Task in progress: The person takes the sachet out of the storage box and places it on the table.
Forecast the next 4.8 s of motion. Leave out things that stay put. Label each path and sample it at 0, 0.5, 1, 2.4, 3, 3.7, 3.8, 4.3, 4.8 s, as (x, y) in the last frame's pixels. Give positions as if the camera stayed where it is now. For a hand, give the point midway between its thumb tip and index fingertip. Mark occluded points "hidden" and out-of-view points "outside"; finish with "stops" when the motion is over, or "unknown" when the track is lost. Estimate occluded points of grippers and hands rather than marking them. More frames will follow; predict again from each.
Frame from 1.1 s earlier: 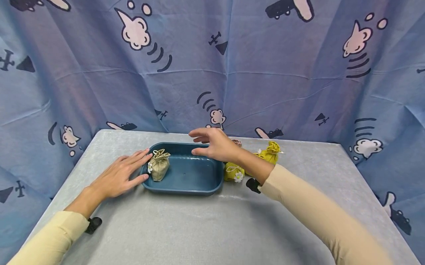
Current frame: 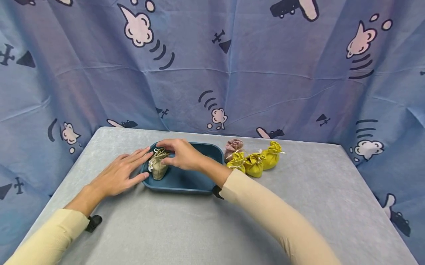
beige drawstring sachet with white flower: (159, 166) (159, 165) (159, 166) (181, 160) (201, 158) (234, 160) (239, 163) (254, 170) (259, 182)
right hand: (166, 154) (165, 153) (165, 153) (186, 145) (210, 142) (247, 142) (251, 144) (268, 154) (269, 168)

